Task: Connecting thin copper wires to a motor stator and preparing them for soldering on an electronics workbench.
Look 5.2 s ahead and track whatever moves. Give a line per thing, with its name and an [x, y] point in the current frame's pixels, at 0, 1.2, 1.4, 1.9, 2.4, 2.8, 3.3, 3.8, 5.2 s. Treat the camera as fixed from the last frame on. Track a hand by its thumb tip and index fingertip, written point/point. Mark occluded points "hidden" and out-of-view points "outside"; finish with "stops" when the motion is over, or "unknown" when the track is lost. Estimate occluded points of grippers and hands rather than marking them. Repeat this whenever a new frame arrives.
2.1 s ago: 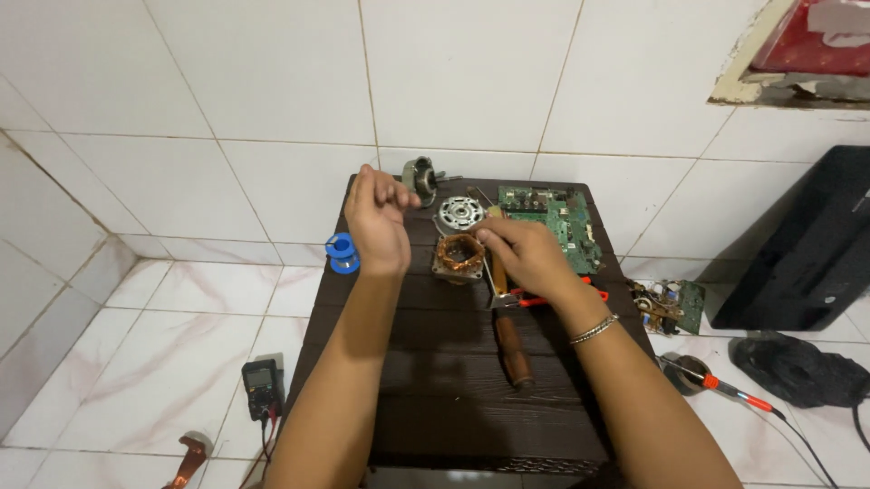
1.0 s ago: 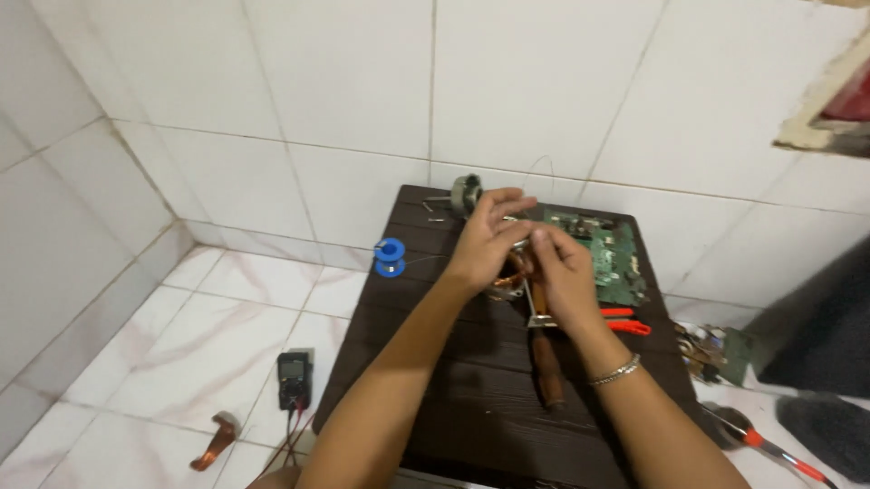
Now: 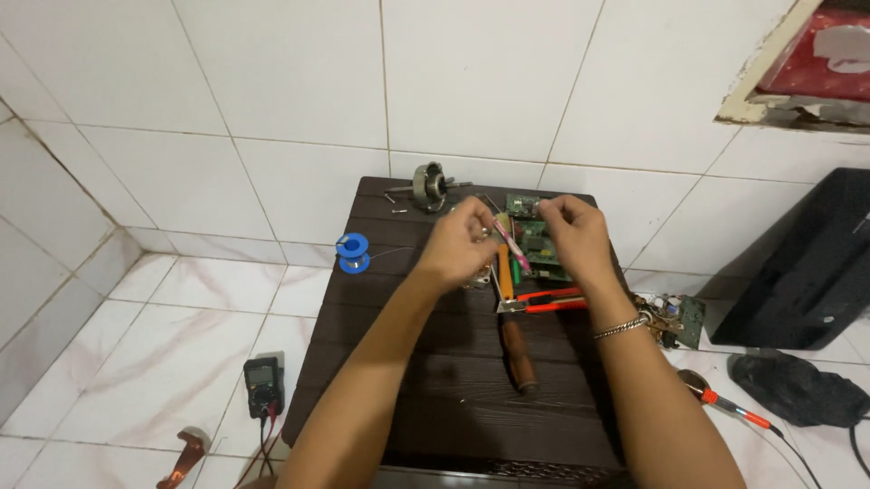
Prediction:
thin copper wire: [517, 217] [490, 225] [506, 223] [479, 213] [479, 218] [473, 224] [511, 224] [509, 208] [496, 230]
left hand: [490, 245]/[488, 227] [486, 208]/[501, 220] [505, 225]/[509, 215] [445, 193]/[460, 216] [440, 190]/[454, 217] [440, 184]/[450, 217] [501, 232]/[499, 240] [493, 210]/[483, 214] [489, 231]/[485, 226]
right hand: [544, 208]/[539, 219] [497, 237]/[490, 230] [506, 234]/[499, 231] [516, 230]/[507, 225] [510, 241]/[499, 235] [501, 249]/[492, 243] [529, 221]/[519, 224] [533, 217]/[525, 214] [507, 241]/[504, 240]

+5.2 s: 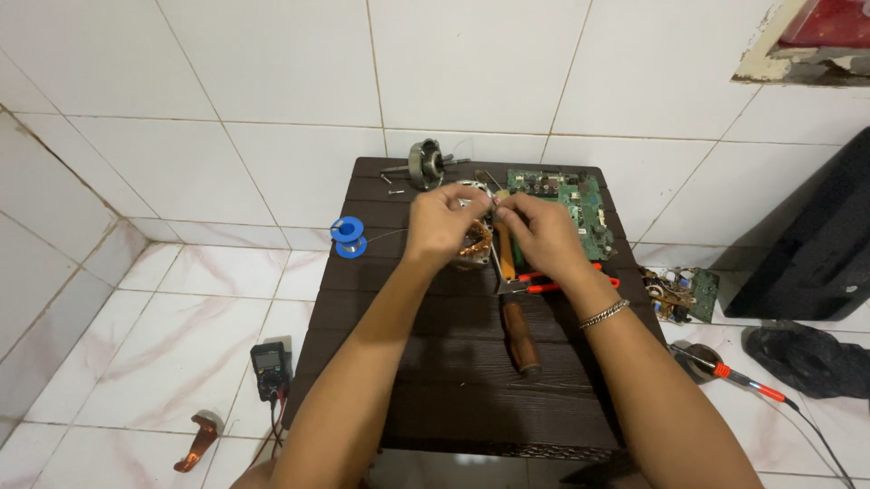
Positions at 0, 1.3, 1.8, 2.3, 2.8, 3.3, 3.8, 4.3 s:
thin copper wire: [492, 204] [484, 214] [484, 215] [486, 217] [487, 238] [509, 197] hidden hidden
left hand: [485, 205]/[481, 199] [461, 224]/[461, 227] [465, 226]/[463, 228] [468, 231]/[465, 233] [468, 235]/[468, 235] [439, 193]/[443, 206] [458, 202]/[446, 218] [435, 193]/[432, 203]
right hand: [503, 214]/[500, 213] [508, 213]/[501, 211] [509, 216]/[502, 214] [507, 217]/[502, 216] [504, 248]/[504, 246] [600, 171]/[596, 178] [866, 149]/outside outside

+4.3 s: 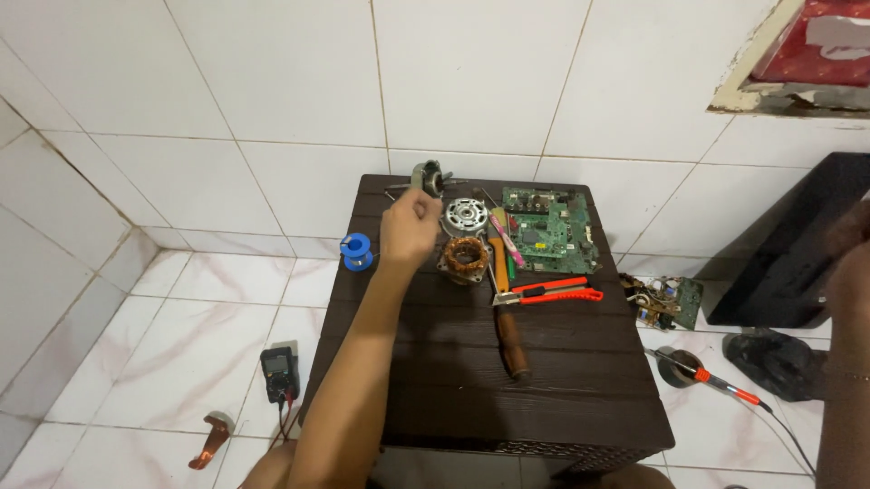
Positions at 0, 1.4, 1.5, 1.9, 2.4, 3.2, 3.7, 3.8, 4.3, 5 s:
motor stator with copper windings: [465, 258] [465, 258] [465, 258] [475, 259] [444, 236] [426, 227] [421, 230] [421, 227] [418, 233] [415, 231]
thin copper wire: hidden hidden hidden hidden hidden hidden hidden hidden [439, 242] [478, 232]
left hand: [436, 206]/[434, 215] [385, 155]/[383, 155] [381, 154]/[376, 149] [488, 279]/[473, 258] [455, 262]/[445, 249] [447, 248]/[438, 226] [446, 246]/[418, 232] [448, 248]/[407, 217] [439, 257]/[395, 208] [431, 254]/[400, 219]

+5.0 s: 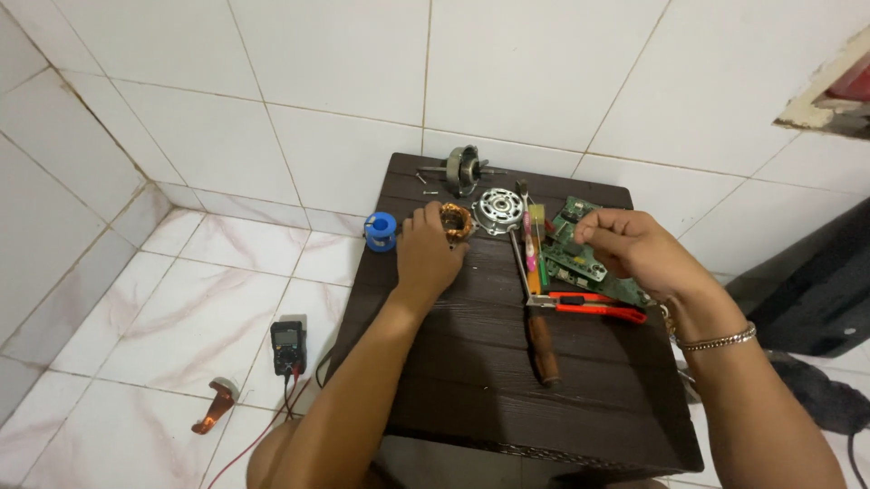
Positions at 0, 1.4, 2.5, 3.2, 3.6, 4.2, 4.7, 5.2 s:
motor stator with copper windings: [453, 224] [454, 217] [460, 219] [463, 226] [463, 228] [471, 235] [478, 243] [487, 247]
thin copper wire: [530, 236] [471, 218] [480, 224] [492, 209] [492, 204] [487, 206] [489, 208] [492, 212]
left hand: [465, 250]/[437, 208] [467, 235]/[468, 230] [478, 236]/[470, 233] [476, 240]/[471, 236] [490, 249]/[455, 196] [481, 271]/[468, 216] [490, 279]/[476, 227] [492, 234]/[489, 235]
right hand: [583, 231]/[583, 249] [481, 225]/[474, 225] [482, 229]/[487, 221] [500, 197]/[493, 206] [498, 196]/[495, 196] [492, 204]/[488, 199] [492, 206]/[491, 201] [495, 202]/[497, 198]

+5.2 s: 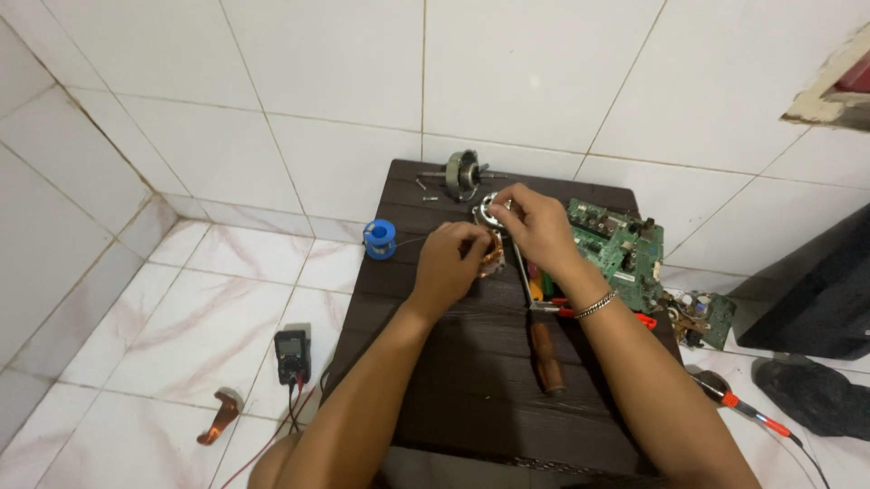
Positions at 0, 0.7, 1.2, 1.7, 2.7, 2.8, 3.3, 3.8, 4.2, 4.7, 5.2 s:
thin copper wire: [491, 219] [501, 203] [489, 227] [516, 198] [488, 213] [494, 208] [503, 204] [478, 220] [504, 217] [527, 218] [519, 199]
left hand: [492, 241]/[488, 242] [503, 200]/[504, 205] [447, 182]/[469, 203] [507, 197]/[512, 232] [487, 208]/[503, 189] [481, 202]/[507, 193] [509, 200]/[510, 195] [467, 184]/[498, 201] [478, 194]/[498, 216] [508, 220]/[500, 243] [515, 206]/[513, 217]
right hand: [493, 209]/[496, 205] [497, 209]/[492, 216] [506, 235]/[500, 232] [523, 202]/[526, 193] [483, 240]/[481, 228] [485, 237]/[483, 233] [500, 222]/[494, 228] [485, 237]/[477, 230] [521, 227]/[518, 227] [545, 224]/[545, 229] [525, 204]/[519, 194]

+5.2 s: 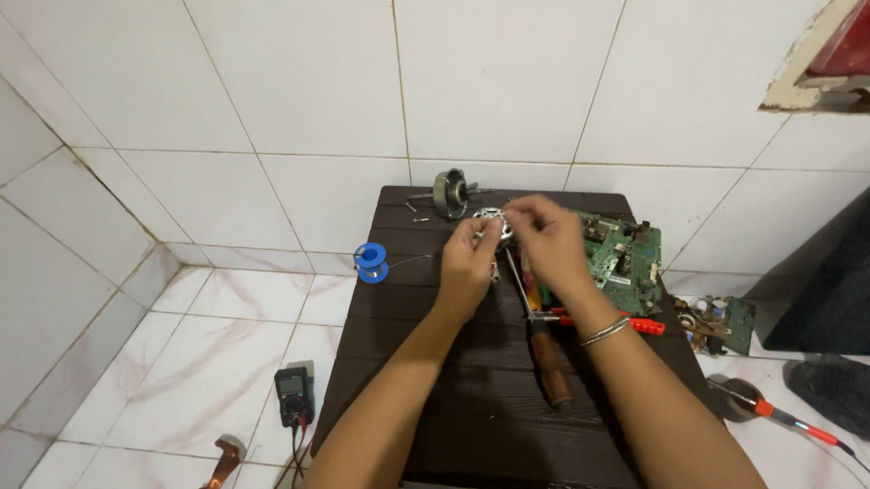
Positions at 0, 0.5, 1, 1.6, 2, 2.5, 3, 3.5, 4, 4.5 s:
thin copper wire: [503, 217] [478, 243] [511, 223] [486, 226] [475, 226] [476, 235] [507, 218] [482, 227] [488, 233] [485, 241]
left hand: [499, 224]/[499, 236] [456, 215]/[490, 223] [489, 225]/[507, 247] [482, 213]/[499, 225] [423, 210]/[459, 232] [422, 205]/[453, 240] [495, 226]/[496, 253] [477, 218]/[483, 224] [484, 230]/[480, 232] [468, 235]/[467, 239]
right hand: [510, 222]/[503, 213] [493, 255]/[485, 252] [524, 220]/[523, 216] [492, 234]/[483, 227] [513, 233]/[506, 229] [512, 253]/[506, 251] [519, 215]/[513, 209] [492, 242]/[484, 239] [500, 241]/[494, 245] [504, 251]/[502, 254]

